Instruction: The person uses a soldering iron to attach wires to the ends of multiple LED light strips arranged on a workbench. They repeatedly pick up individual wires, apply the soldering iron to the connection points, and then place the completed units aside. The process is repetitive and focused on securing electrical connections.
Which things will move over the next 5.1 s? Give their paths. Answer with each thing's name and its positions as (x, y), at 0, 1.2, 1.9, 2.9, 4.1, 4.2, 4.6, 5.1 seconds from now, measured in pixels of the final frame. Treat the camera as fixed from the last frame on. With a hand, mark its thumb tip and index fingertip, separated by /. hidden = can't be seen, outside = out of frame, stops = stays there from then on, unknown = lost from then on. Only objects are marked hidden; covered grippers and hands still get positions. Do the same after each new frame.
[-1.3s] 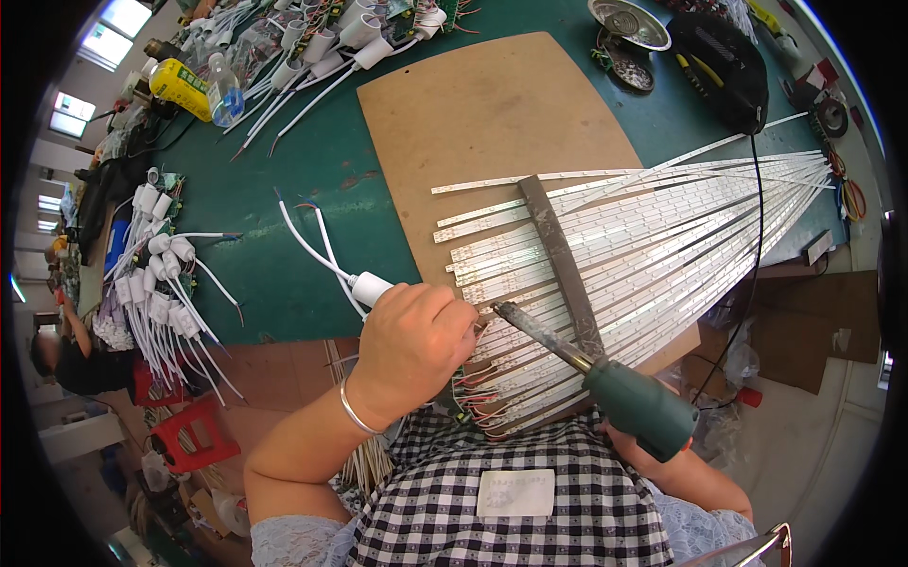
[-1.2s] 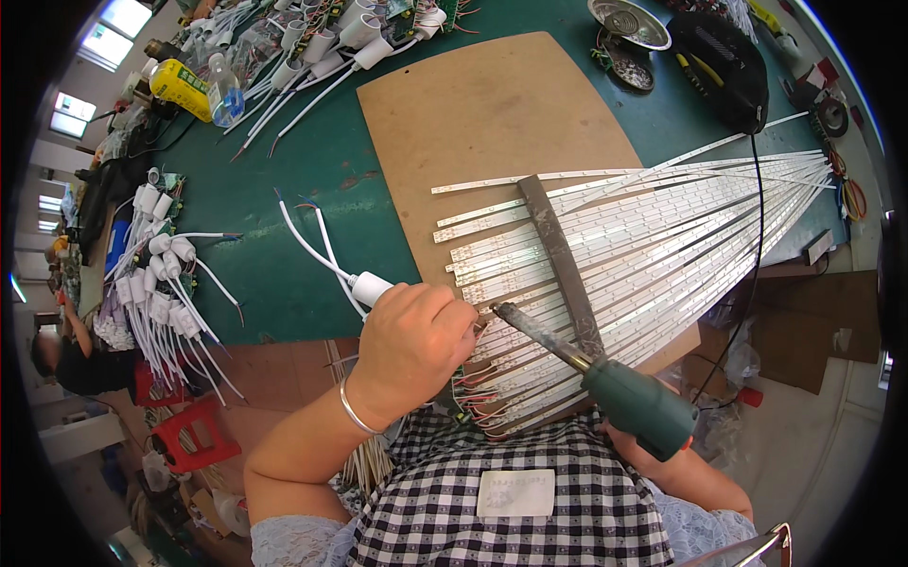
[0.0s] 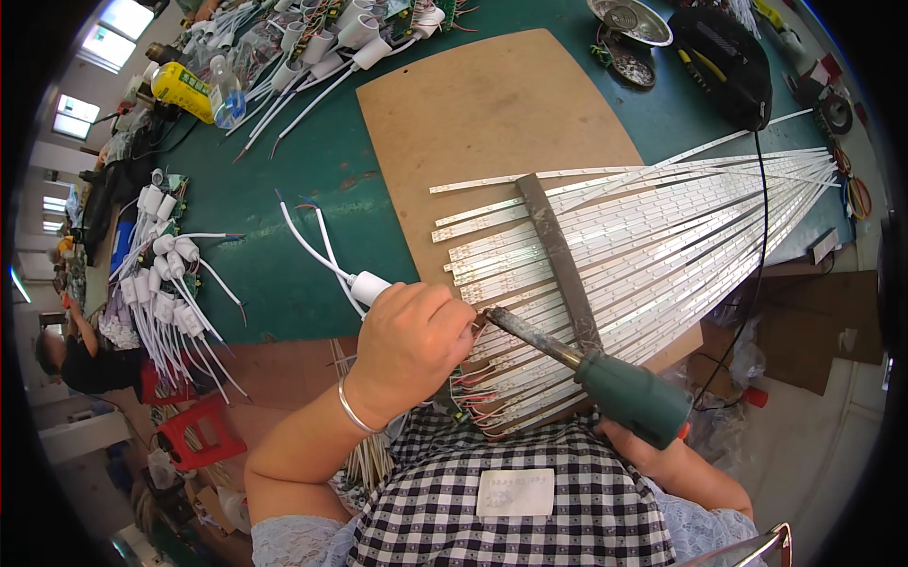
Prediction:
green soldering iron: (606, 380) (636, 369) (631, 370) (600, 381) (672, 76) stops
dark flat metal bar: (563, 271) (563, 271) (563, 271) (563, 271) (563, 271) (563, 271) (563, 271) (560, 140)
right hand: (611, 423)/(600, 386) (623, 425)/(619, 372) (624, 422)/(615, 377) (600, 427)/(598, 387) (680, 53)/(663, 62) (678, 57)/(672, 74) (535, 249)/(561, 200) (560, 146)/(530, 108)

